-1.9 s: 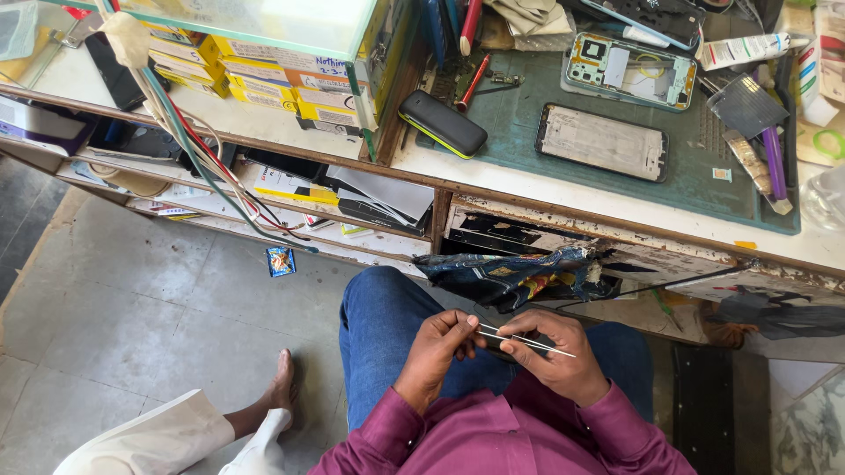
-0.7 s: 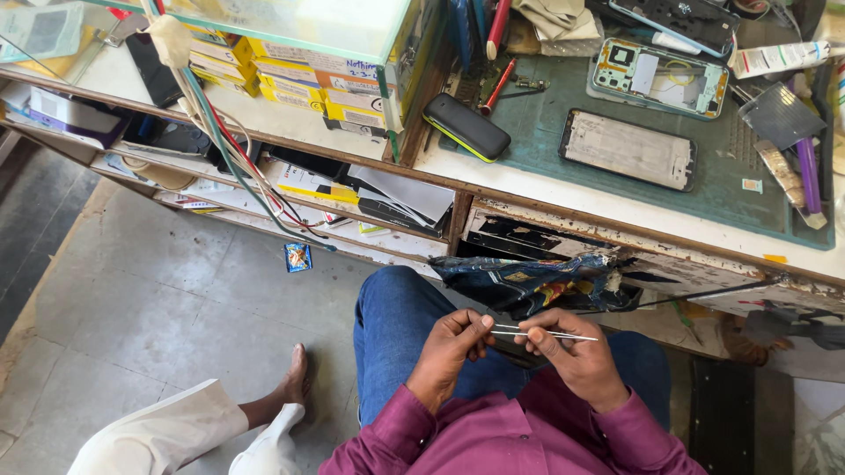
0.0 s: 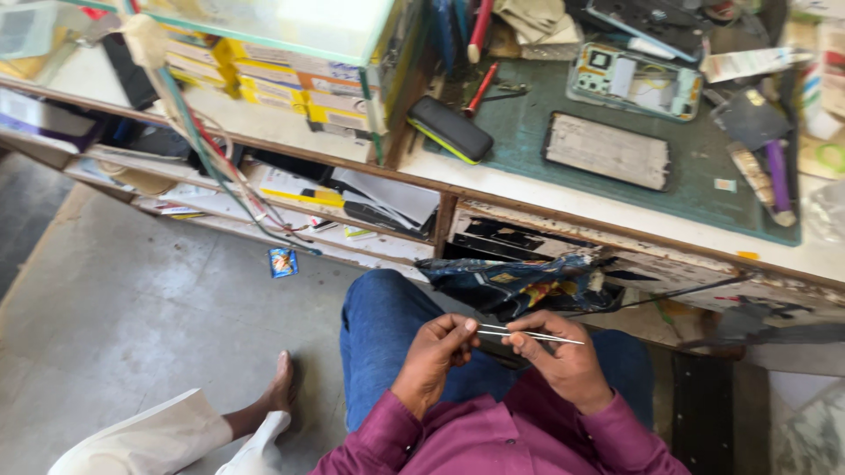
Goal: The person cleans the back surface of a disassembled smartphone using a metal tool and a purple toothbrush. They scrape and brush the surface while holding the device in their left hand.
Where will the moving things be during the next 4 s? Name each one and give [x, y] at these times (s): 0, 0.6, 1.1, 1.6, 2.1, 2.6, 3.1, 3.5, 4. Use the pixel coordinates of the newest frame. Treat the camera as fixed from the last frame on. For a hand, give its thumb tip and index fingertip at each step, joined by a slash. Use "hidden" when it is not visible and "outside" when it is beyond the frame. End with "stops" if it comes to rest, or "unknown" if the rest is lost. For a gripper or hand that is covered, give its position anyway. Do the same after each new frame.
metal tweezers: [531, 335] [530, 335] [529, 339] [531, 340] [530, 341] [584, 297] [625, 223] [660, 159] [687, 122]
left hand: [472, 320]/[474, 332] [471, 322]/[474, 332] [473, 325]/[476, 332] [473, 325]/[476, 335] [471, 324]/[474, 334] [456, 313]/[462, 330] [455, 310]/[464, 325] [459, 319]/[470, 330] [459, 326]/[470, 334]
right hand: [517, 340]/[513, 331] [516, 340]/[511, 331] [509, 347]/[510, 334] [510, 348]/[513, 336] [511, 349]/[512, 336] [568, 302]/[561, 282] outside/[807, 128] [613, 171]/[643, 139] [615, 176]/[662, 133]

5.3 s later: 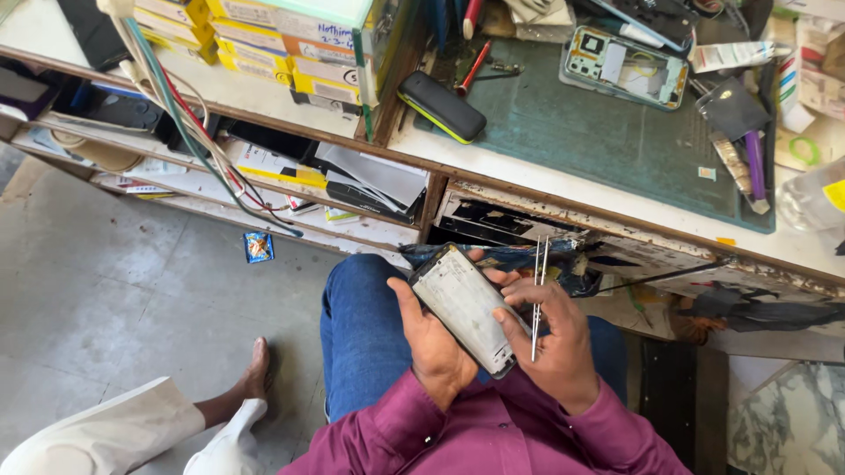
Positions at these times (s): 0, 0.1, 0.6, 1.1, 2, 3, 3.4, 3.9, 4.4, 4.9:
metal tweezers: [539, 298] [555, 294] [607, 288] [552, 306] [540, 312] [538, 299] [538, 304] [538, 298] [544, 302] [527, 313]
smartphone body with silver metal plate: [469, 310] [470, 310] [485, 326] [485, 329] [487, 330] [491, 336] [488, 334] [489, 338] stops
left hand: [383, 280]/[475, 248] [385, 275]/[476, 250] [404, 276]/[494, 259] [411, 277]/[499, 268] [421, 276]/[497, 277] [429, 278]/[509, 282] [425, 280]/[498, 279] [423, 277]/[515, 294] [423, 278]/[513, 287] [422, 278]/[511, 298]
right hand: [500, 313]/[514, 299] [523, 300]/[527, 289] [594, 280]/[579, 251] [528, 295]/[524, 273] [514, 297]/[513, 283] [512, 290]/[511, 276] [512, 289]/[510, 278] [510, 292]/[508, 279] [515, 290]/[514, 278] [498, 304]/[502, 289]

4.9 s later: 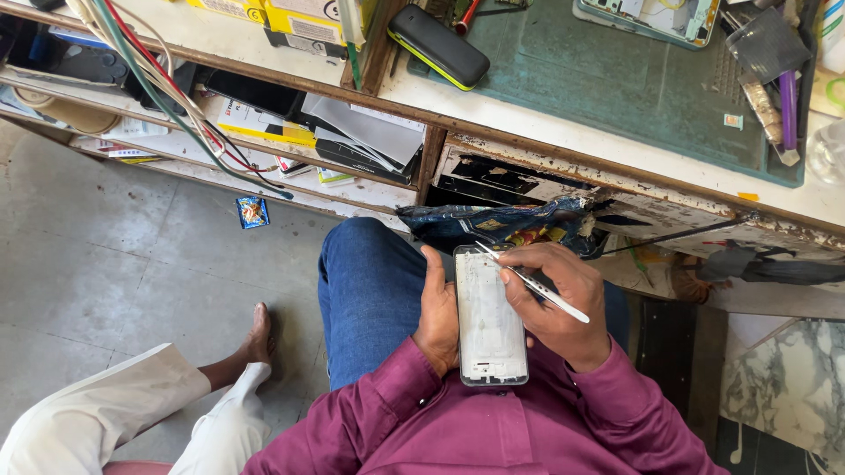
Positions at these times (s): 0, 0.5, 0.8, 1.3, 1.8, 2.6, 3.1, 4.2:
metal tweezers: [533, 284] [536, 283] [530, 282] [524, 300] [501, 346] [533, 343] [555, 320] [532, 298]
smartphone body with silver metal plate: [490, 315] [494, 319] [492, 324] [489, 323] [463, 298] [452, 279] [434, 259] [463, 283]
left hand: [421, 247]/[515, 268] [423, 252]/[520, 270] [428, 251]/[527, 283] [418, 249]/[523, 282] [375, 237]/[496, 233] [382, 213]/[482, 213] [352, 217]/[451, 187] [390, 232]/[482, 225]
right hand: [502, 274]/[507, 259] [508, 275]/[511, 258] [501, 279]/[501, 261] [492, 294]/[495, 278] [471, 354]/[470, 336] [504, 355]/[501, 341] [520, 319]/[529, 308] [503, 286]/[513, 275]

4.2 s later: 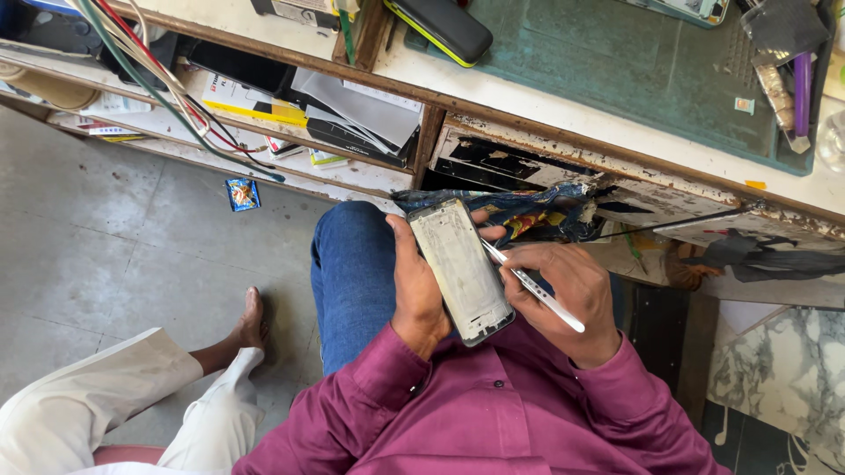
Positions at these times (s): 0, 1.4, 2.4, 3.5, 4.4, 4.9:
metal tweezers: [532, 286] [537, 298] [532, 272] [546, 257] [531, 298] [531, 306]
smartphone body with silver metal plate: [461, 270] [420, 248] [479, 284] [490, 292] [421, 245] [421, 245]
left hand: [385, 218]/[480, 211] [336, 227]/[422, 191] [409, 233]/[490, 225] [429, 233]/[509, 238] [342, 218]/[428, 192] [336, 224]/[425, 188]
right hand: [503, 274]/[513, 263] [504, 285]/[514, 274] [506, 255]/[514, 244] [516, 241]/[527, 228] [503, 288]/[512, 274] [494, 300]/[507, 282]

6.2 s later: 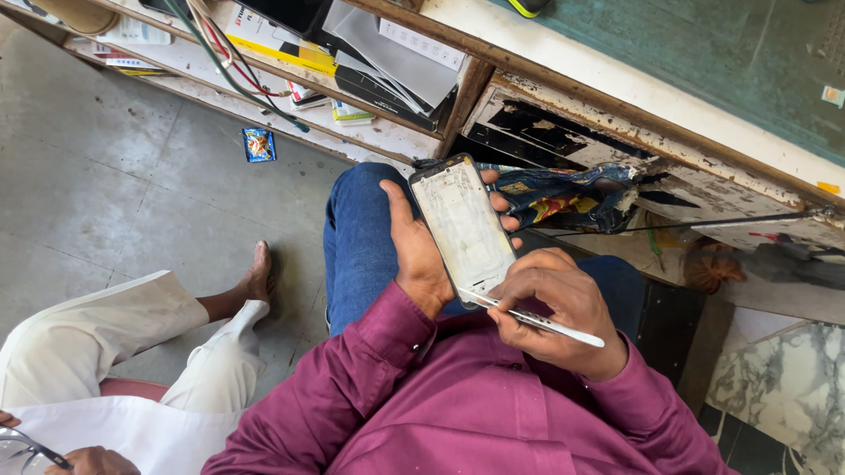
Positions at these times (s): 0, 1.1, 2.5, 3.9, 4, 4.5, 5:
left hand: [378, 183]/[491, 172] [358, 183]/[474, 155] [355, 191]/[473, 158] [362, 192]/[483, 162] [362, 192]/[482, 162] [352, 192]/[466, 156] [350, 193]/[467, 152]
right hand: [493, 315]/[507, 303] [499, 319]/[507, 292] [483, 328]/[503, 320] [480, 314]/[506, 309] [478, 313]/[502, 307] [500, 310]/[507, 295] [497, 314]/[510, 306]

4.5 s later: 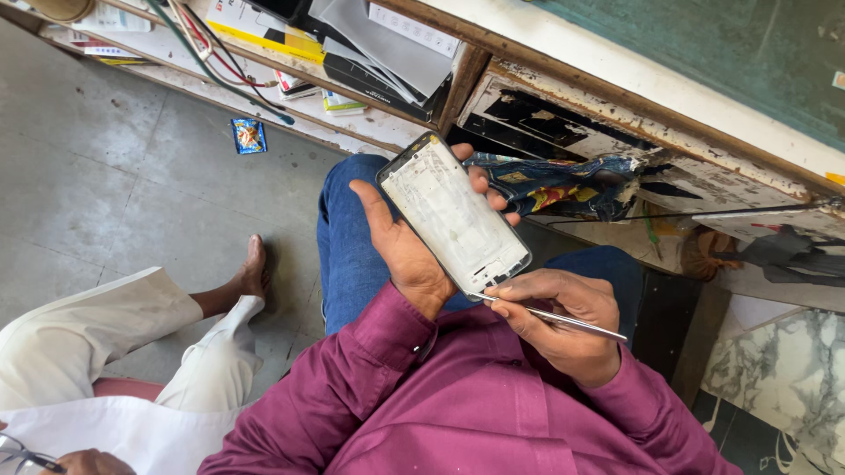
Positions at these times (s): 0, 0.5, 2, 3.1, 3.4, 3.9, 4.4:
metal tweezers: [548, 315] [544, 323] [534, 312] [697, 16] [681, 35] stops
smartphone body with silver metal plate: [453, 215] [453, 213] [458, 213] [478, 231] [466, 229] [469, 232] [470, 235]
left hand: [346, 185]/[464, 148] [344, 186]/[464, 143] [352, 185]/[470, 148] [381, 185]/[494, 168] [369, 186]/[480, 162] [375, 188]/[483, 169] [377, 190]/[484, 173]
right hand: [500, 306]/[506, 291] [497, 311]/[510, 303] [491, 302]/[493, 290] [707, 29]/outside [825, 36]/[828, 36] [815, 50]/[831, 51] [814, 57]/[831, 51]

